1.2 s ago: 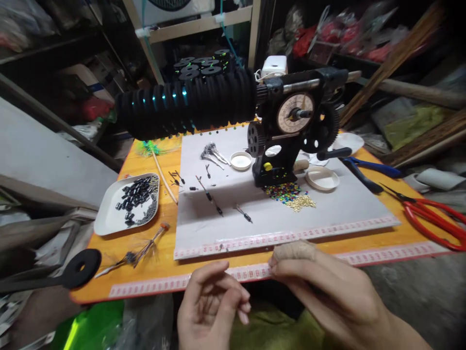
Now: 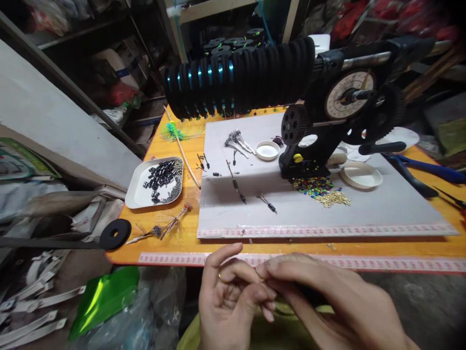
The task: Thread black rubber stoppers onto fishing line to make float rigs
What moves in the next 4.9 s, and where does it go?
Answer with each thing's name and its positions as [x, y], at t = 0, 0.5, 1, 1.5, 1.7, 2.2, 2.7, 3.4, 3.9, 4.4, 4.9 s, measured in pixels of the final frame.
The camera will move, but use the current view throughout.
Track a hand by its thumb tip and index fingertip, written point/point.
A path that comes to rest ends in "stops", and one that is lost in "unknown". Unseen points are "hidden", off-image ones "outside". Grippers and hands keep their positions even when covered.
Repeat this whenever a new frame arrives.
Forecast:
fishing line rig with black stoppers: [234, 182] [233, 179] [239, 187] [228, 195] [235, 195] [234, 190] [232, 187] [236, 185] [240, 187] [231, 191] [230, 192]
left hand: [259, 284]/[237, 248] [261, 294]/[250, 271] [245, 258]/[259, 259] [252, 268]/[236, 242] [251, 271]/[237, 244] [253, 273]/[242, 239] [255, 271]/[246, 237] [238, 238]/[237, 228] [241, 234]/[242, 219] [244, 218]/[273, 204] [248, 219]/[263, 219]
right hand: [286, 287]/[267, 278] [273, 279]/[272, 299] [291, 307]/[301, 332] [261, 256]/[275, 257] [260, 261]/[274, 258] [256, 261]/[275, 253] [258, 255]/[278, 248] [277, 243]/[269, 238] [284, 239]/[285, 242] [293, 226]/[294, 223] [268, 218]/[271, 195]

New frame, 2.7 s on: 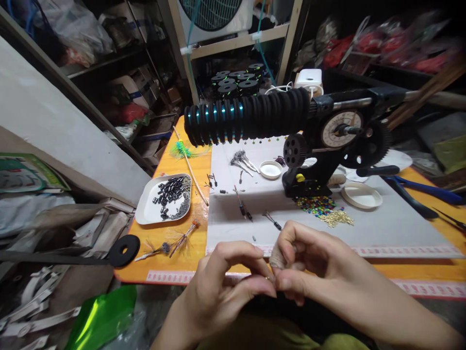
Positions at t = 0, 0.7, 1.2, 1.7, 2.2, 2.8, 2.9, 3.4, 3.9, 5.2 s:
fishing line rig with black stoppers: [242, 207] [246, 206] [250, 208] [242, 212] [241, 213] [225, 212] [234, 212] [226, 210] [235, 213] [231, 212]
left hand: [267, 293]/[258, 258] [248, 258]/[250, 249] [251, 253]/[255, 241] [253, 238]/[283, 227] [258, 240]/[273, 241] [243, 239]/[250, 243] [245, 241]/[252, 245] [240, 236]/[247, 237] [252, 240]/[261, 245] [252, 240]/[258, 242]
right hand: [269, 276]/[287, 268] [286, 264]/[279, 259] [292, 260]/[295, 263] [301, 247]/[302, 245] [277, 239]/[280, 219] [288, 240]/[283, 237] [286, 238]/[284, 236] [292, 241]/[289, 245] [280, 249]/[285, 248] [267, 239]/[262, 247]

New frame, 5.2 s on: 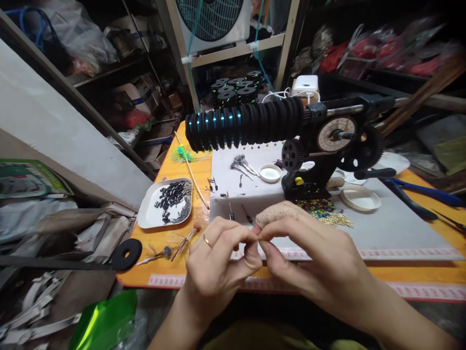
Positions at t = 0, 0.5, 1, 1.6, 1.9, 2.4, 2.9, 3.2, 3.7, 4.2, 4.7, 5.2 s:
fishing line rig with black stoppers: [231, 215] [237, 212] [230, 217] [232, 210] [232, 212] [243, 212] [241, 218] [233, 213] [230, 205] [232, 210] [236, 211] [242, 208]
left hand: [252, 242]/[258, 245] [251, 234]/[247, 240] [244, 244]/[248, 247] [249, 251]/[259, 245] [249, 248]/[256, 252] [256, 253]/[262, 259] [256, 253]/[256, 254] [246, 247]/[255, 251] [222, 253]/[231, 243] [214, 249]/[217, 251] stops
right hand: [267, 242]/[261, 249] [262, 241]/[251, 237] [269, 234]/[266, 239] [271, 241]/[270, 249] [269, 245]/[265, 251] [260, 246]/[271, 263] [267, 253]/[257, 254] [269, 245]/[257, 248] [247, 251]/[243, 258] [237, 248]/[234, 251] [238, 250]/[236, 253] [245, 246]/[245, 253]

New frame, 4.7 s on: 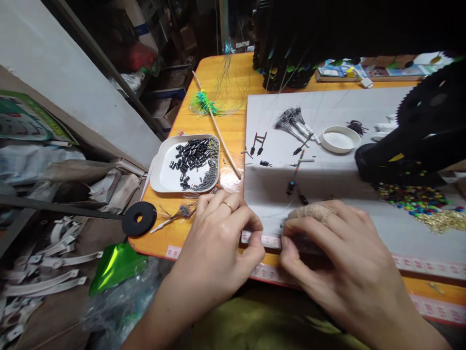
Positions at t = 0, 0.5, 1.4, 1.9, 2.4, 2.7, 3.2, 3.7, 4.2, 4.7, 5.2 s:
fishing line rig with black stoppers: [291, 186] [302, 183] [305, 186] [305, 185] [303, 185] [304, 184] [298, 180] [320, 197] [359, 207] [355, 214] [345, 197]
left hand: [253, 231]/[256, 238] [250, 231]/[256, 239] [251, 231]/[257, 234] [250, 232]/[256, 238] [249, 230]/[255, 236] [249, 232]/[256, 238] [249, 246]/[263, 251] [283, 291]/[312, 312] [441, 294]/[453, 318] [421, 278]/outside [439, 281]/outside
right hand: [288, 238]/[289, 242] [301, 235]/[301, 245] [301, 235]/[301, 243] [300, 236]/[301, 242] [304, 234]/[303, 242] [304, 235]/[303, 244] [320, 247]/[318, 256] [374, 303]/[400, 327] [454, 341]/[439, 346] [439, 327]/[435, 334] [401, 300]/[403, 306]

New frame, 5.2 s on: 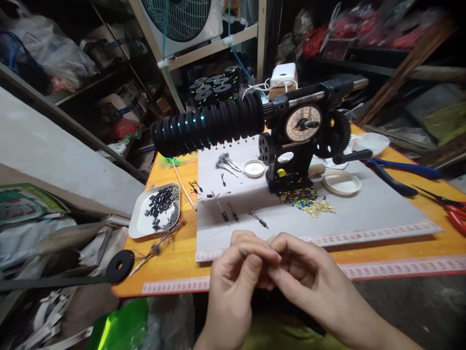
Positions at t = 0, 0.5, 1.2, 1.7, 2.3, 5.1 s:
red-handled scissors: [449, 207] [449, 207] hidden hidden [278, 319] [402, 220]
fishing line rig with black stoppers: [224, 215] [225, 222] [214, 224] [218, 223] stops
left hand: [252, 248]/[268, 253] [242, 230]/[252, 237] [237, 253]/[247, 247] [234, 258]/[250, 251] [227, 257]/[245, 253] [235, 286]/[260, 311]
right hand: [261, 268]/[265, 271] [279, 303]/[265, 331] unknown

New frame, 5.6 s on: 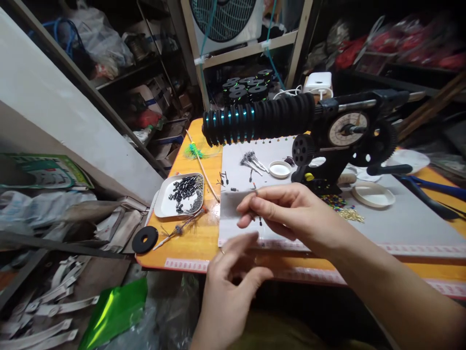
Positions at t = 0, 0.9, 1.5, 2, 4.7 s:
fishing line rig with black stoppers: [258, 206] [257, 195] [227, 176] [228, 188] [237, 244]
left hand: [271, 264]/[260, 243] [229, 199]/[229, 186] [227, 164]/[222, 159] [223, 172]/[223, 163] [240, 252]/[254, 247]
right hand: [245, 202]/[237, 215] [254, 199]/[249, 207] [269, 88]/[260, 91] [255, 110]/[258, 104] [245, 103]/[258, 119]

